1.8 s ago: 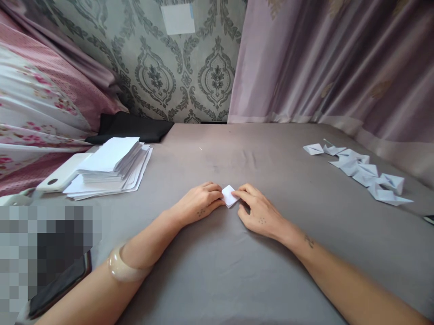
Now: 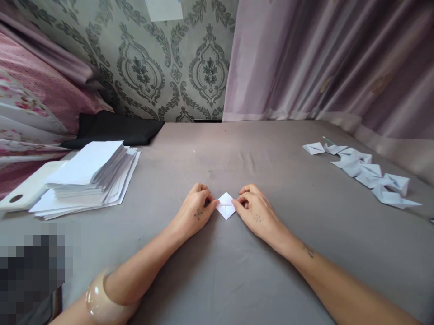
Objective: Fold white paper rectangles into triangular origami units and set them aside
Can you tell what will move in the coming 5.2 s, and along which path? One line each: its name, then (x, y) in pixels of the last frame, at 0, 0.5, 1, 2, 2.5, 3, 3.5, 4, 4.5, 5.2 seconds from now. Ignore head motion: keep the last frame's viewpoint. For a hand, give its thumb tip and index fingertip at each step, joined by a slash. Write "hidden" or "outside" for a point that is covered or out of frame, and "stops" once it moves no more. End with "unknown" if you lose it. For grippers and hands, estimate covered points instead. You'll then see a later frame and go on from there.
white folded origami paper: (226, 205) (226, 206) (229, 206) (223, 204) (225, 206) (228, 201) (225, 195) stops
left hand: (217, 201)/(214, 207) (215, 201)/(218, 199) (218, 205)/(227, 204) (207, 214)/(213, 215) (203, 205)/(214, 207) (208, 199)/(213, 189) (223, 201)/(222, 200) (218, 202)/(218, 203) (217, 204)/(215, 206) (213, 199)/(212, 202)
right hand: (235, 200)/(238, 209) (236, 200)/(241, 207) (244, 200)/(234, 198) (228, 217)/(225, 212) (229, 203)/(222, 192) (235, 201)/(239, 199) (230, 205)/(232, 193) (235, 200)/(229, 202) (232, 201)/(231, 204) (233, 196)/(234, 203)

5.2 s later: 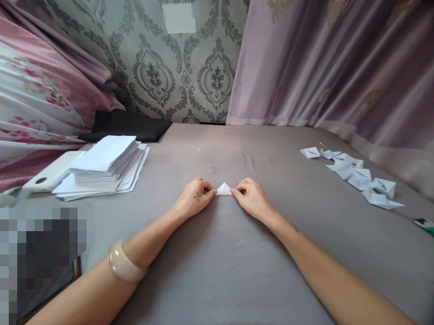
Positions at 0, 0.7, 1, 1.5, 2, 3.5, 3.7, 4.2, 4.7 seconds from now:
white folded origami paper: (224, 190) (223, 191) (224, 191) (223, 190) (222, 190) (234, 183) (236, 181) (234, 188) (227, 180)
left hand: (215, 191)/(214, 194) (215, 192)/(215, 189) (215, 191)/(225, 192) (214, 191)/(222, 190) (214, 191)/(212, 193) (230, 192)/(226, 198) (235, 193)/(230, 201) (231, 191)/(229, 191) (226, 186)/(223, 184)
right hand: (233, 190)/(234, 196) (232, 190)/(235, 197) (234, 190)/(239, 193) (231, 199)/(222, 195) (224, 204)/(220, 193) (235, 188)/(234, 179) (239, 187)/(234, 189) (238, 191)/(234, 191) (237, 195)/(230, 178)

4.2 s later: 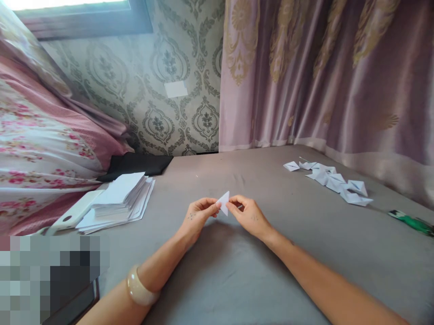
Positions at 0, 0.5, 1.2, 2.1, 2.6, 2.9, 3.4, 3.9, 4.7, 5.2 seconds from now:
white folded origami paper: (224, 202) (218, 197) (222, 200) (225, 215) (222, 206) (222, 202) (222, 212) (222, 212) (220, 211) (219, 214)
left hand: (221, 204)/(221, 205) (217, 201)/(216, 201) (223, 205)/(221, 208) (222, 214)/(223, 220) (223, 209)/(219, 209) (222, 206)/(217, 198) (223, 206)/(224, 208) (223, 206)/(223, 210) (217, 206)/(219, 208) (216, 210)/(220, 209)
right hand: (227, 204)/(225, 205) (227, 207)/(220, 195) (224, 204)/(225, 203) (230, 212)/(228, 220) (224, 210)/(227, 209) (224, 206)/(224, 199) (223, 207)/(223, 210) (222, 206)/(225, 211) (225, 207)/(224, 211) (223, 210)/(220, 210)

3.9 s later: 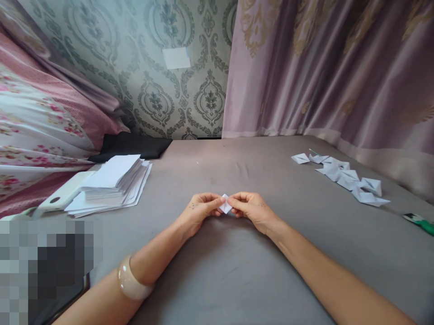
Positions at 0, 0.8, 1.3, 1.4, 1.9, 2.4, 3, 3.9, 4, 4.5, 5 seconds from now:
white folded origami paper: (225, 204) (222, 202) (221, 205) (221, 205) (220, 205) (221, 204) (221, 204) (222, 205) (222, 202) stops
left hand: (227, 198)/(226, 202) (219, 197)/(221, 199) (218, 201)/(221, 199) (218, 200)/(220, 200) (217, 201)/(220, 204) (210, 210)/(219, 210) (217, 202)/(219, 206) (221, 202)/(219, 201) (221, 200)/(220, 203) (218, 198)/(217, 201) (218, 202)/(220, 207)
right hand: (226, 199)/(228, 203) (228, 198)/(226, 202) (225, 202)/(222, 200) (225, 202)/(223, 201) (225, 202)/(222, 205) (230, 207)/(223, 210) (233, 206)/(224, 208) (223, 202)/(222, 207) (223, 200)/(222, 205) (227, 198)/(227, 201) (225, 203)/(224, 206)

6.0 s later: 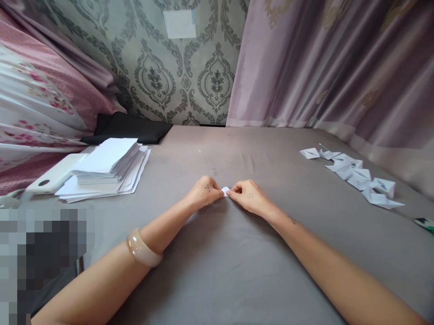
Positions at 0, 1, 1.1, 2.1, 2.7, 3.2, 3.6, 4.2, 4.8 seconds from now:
left hand: (223, 193)/(219, 199) (227, 186)/(225, 184) (228, 185)/(226, 182) (226, 191)/(227, 192) (228, 189)/(228, 190) (225, 186)/(225, 188) (213, 188)/(222, 189) (220, 193)/(225, 191) (217, 192)/(223, 192)
right hand: (228, 192)/(234, 200) (230, 187)/(227, 184) (230, 186)/(226, 185) (232, 192)/(229, 190) (232, 190)/(229, 191) (235, 189)/(235, 189) (241, 190)/(231, 190) (235, 194)/(234, 195) (237, 197)/(229, 197)

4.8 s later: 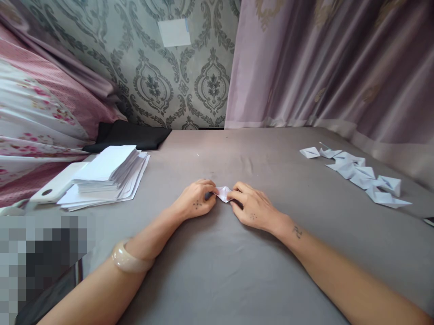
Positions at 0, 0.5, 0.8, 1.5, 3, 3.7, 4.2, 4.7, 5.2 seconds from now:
left hand: (215, 196)/(220, 196) (217, 198)/(223, 192) (218, 196)/(225, 190) (215, 195)/(225, 196) (224, 190)/(229, 183) (233, 188)/(234, 188) (231, 184)/(232, 187) (225, 189)/(223, 182) (221, 178)/(220, 183)
right hand: (235, 200)/(227, 201) (234, 197)/(230, 201) (236, 196)/(227, 191) (239, 198)/(225, 193) (226, 195)/(224, 187) (232, 186)/(229, 190) (230, 186)/(225, 186) (234, 181)/(230, 179) (225, 196)/(221, 200)

